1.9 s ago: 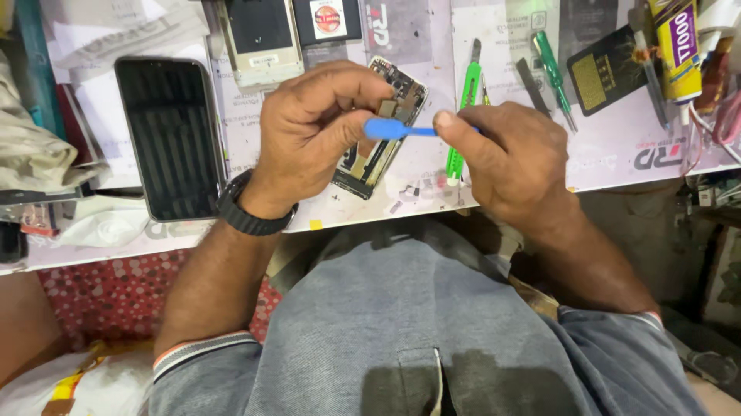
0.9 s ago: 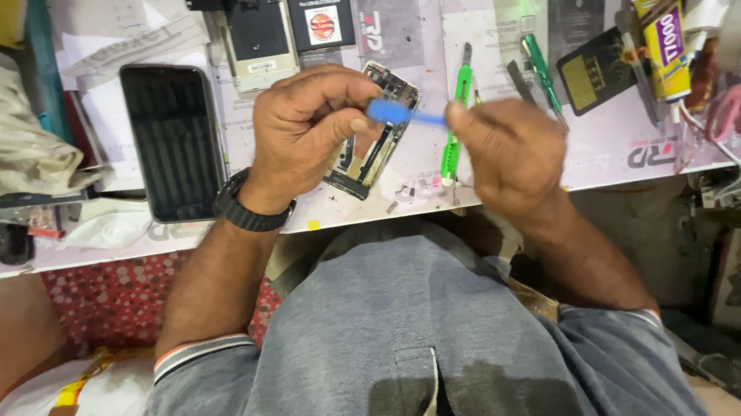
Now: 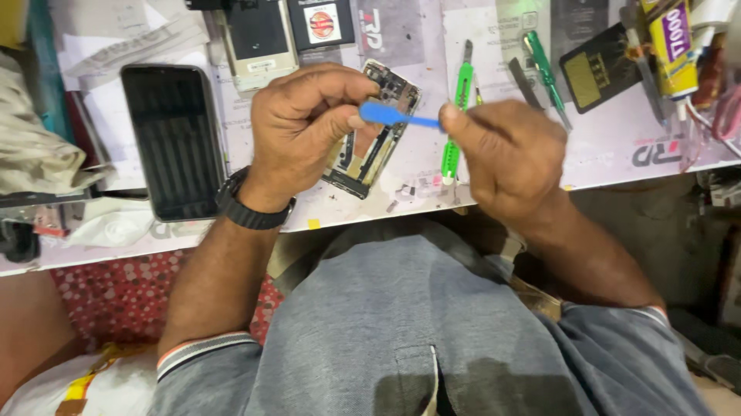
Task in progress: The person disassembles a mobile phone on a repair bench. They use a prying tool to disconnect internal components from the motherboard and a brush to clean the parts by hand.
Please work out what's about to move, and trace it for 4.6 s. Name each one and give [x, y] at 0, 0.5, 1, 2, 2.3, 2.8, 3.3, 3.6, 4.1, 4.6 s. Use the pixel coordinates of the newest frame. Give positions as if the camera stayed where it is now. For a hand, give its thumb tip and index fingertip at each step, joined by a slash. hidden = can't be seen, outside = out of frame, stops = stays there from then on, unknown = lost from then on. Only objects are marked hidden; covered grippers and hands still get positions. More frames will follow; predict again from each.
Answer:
blue cleaning brush: [424, 121] [440, 96] [505, 97] [491, 84] stops
small metallic phone component: [369, 105] [372, 102] [367, 89] [396, 118] [400, 114] [397, 110] [390, 110] [379, 115] stops
left hand: [360, 113]/[368, 89] [363, 109]/[369, 87] [359, 99]/[362, 78] [388, 129]/[399, 104] [388, 124]/[396, 96] [388, 110]/[389, 84] [379, 111]/[382, 83] [368, 110]/[376, 89] stops
right hand: [459, 113]/[446, 96] [479, 106]/[463, 88] [511, 128]/[518, 116] [412, 128]/[414, 107] [407, 123]/[410, 124] [399, 121]/[405, 116] [395, 121]/[401, 116] [386, 122]/[394, 120] stops

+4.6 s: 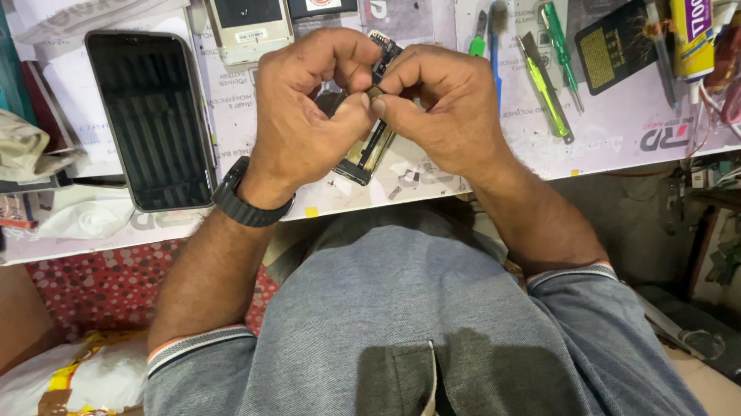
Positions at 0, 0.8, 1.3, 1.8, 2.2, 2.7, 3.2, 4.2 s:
left hand: [363, 92]/[369, 64] [364, 87]/[368, 60] [333, 87]/[364, 39] [366, 91]/[366, 46] [364, 89]/[362, 43] [355, 98]/[366, 40] [363, 89]/[359, 44] [320, 46]/[334, 51]
right hand: [378, 104]/[385, 100] [379, 104]/[386, 100] [383, 102]/[386, 95] [380, 104]/[385, 98] [377, 100]/[384, 99] [381, 102]/[388, 98] [400, 99]/[383, 91] [385, 91]/[386, 89]

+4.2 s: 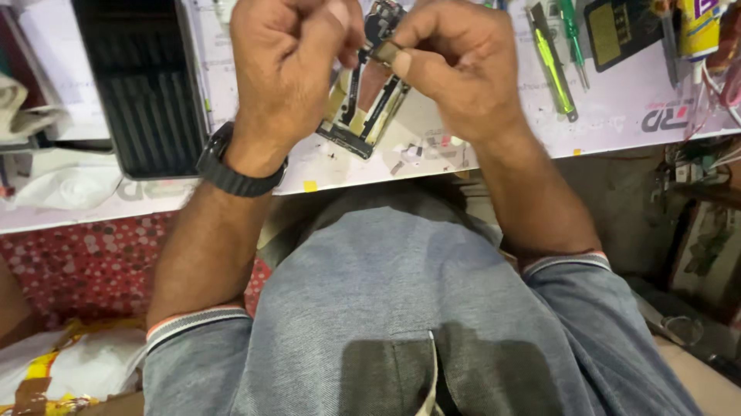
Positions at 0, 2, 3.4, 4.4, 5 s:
left hand: [333, 8]/[347, 15] [362, 138]/[331, 94] [375, 150]/[345, 80] [361, 144]/[340, 82] [368, 138]/[352, 56]
right hand: [397, 62]/[397, 61] [488, 14]/[488, 14] [525, 72]/[541, 76] [520, 62]/[531, 71] [515, 59]/[529, 60]

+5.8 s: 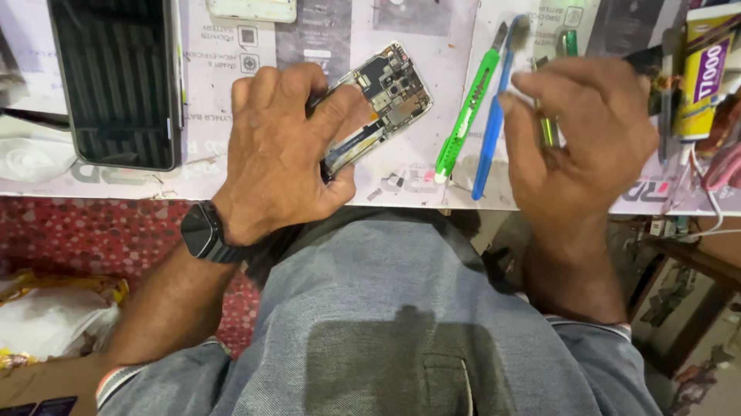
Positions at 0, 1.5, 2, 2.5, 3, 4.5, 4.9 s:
opened phone chassis with exposed motherboard: [368, 113] [351, 112] [347, 107] [338, 101] [331, 105] [339, 106] [339, 104]
green utility knife: [470, 106] [470, 106] [456, 91] [386, 154] [379, 142] [369, 148] [401, 140]
left hand: [346, 172]/[352, 91] [328, 161]/[324, 91] [327, 159]/[321, 92] [328, 156]/[319, 80] [335, 153]/[321, 91] [332, 93]/[319, 94] [329, 90]/[318, 92]
right hand: [498, 93]/[510, 82] [469, 141]/[497, 141] [451, 116]/[472, 77] [388, 174]/[388, 126] [384, 170]/[380, 114] [380, 171]/[367, 120] [405, 159]/[401, 113]

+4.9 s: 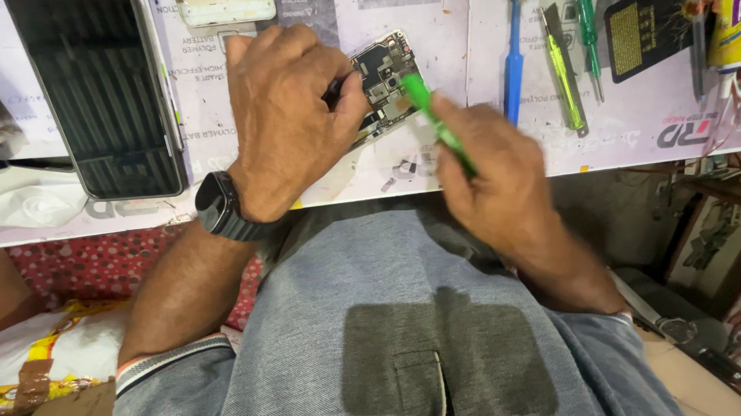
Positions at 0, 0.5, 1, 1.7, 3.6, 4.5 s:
blue cleaning brush: [514, 60] [508, 45] [437, 127] [500, 73] hidden [389, 66]
opened phone chassis with exposed motherboard: [364, 95] [360, 96] [363, 107] [359, 112] [364, 127] [367, 126]
green utility knife: [438, 121] [530, 127] stops
left hand: [351, 82]/[341, 86] [346, 85]/[337, 93] [347, 90]/[338, 95] [340, 94]/[333, 99] [343, 112]/[341, 112] [347, 114]/[343, 114]
right hand: [440, 140]/[432, 93] [504, 67]/[529, 15] [440, 129]/[456, 108] [496, 99]/[496, 81] unknown

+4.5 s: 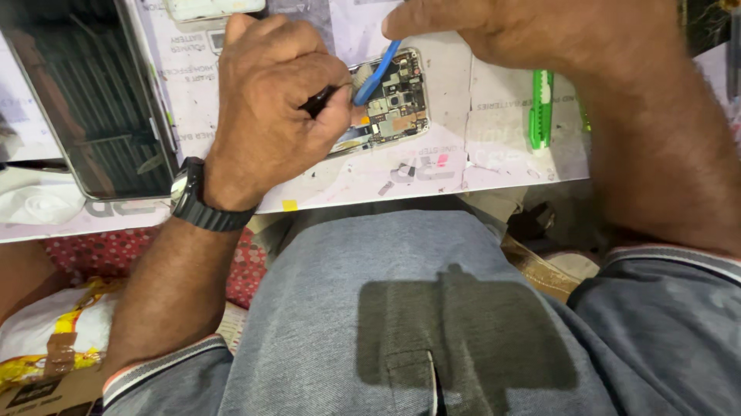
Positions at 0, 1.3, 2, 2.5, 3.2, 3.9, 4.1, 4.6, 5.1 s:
blue cleaning brush: [391, 51] [395, 44] [386, 48] [392, 46] [392, 46] [396, 31] [394, 30] [387, 55] [396, 26]
right hand: [452, 16]/[418, 12] [435, 12]/[410, 19] [455, 14]/[412, 13] [473, 21]/[432, 18] [436, 29]/[406, 31] [451, 8]/[406, 7] [464, 16]/[413, 10] [447, 28]/[411, 23] [445, 10]/[405, 12]

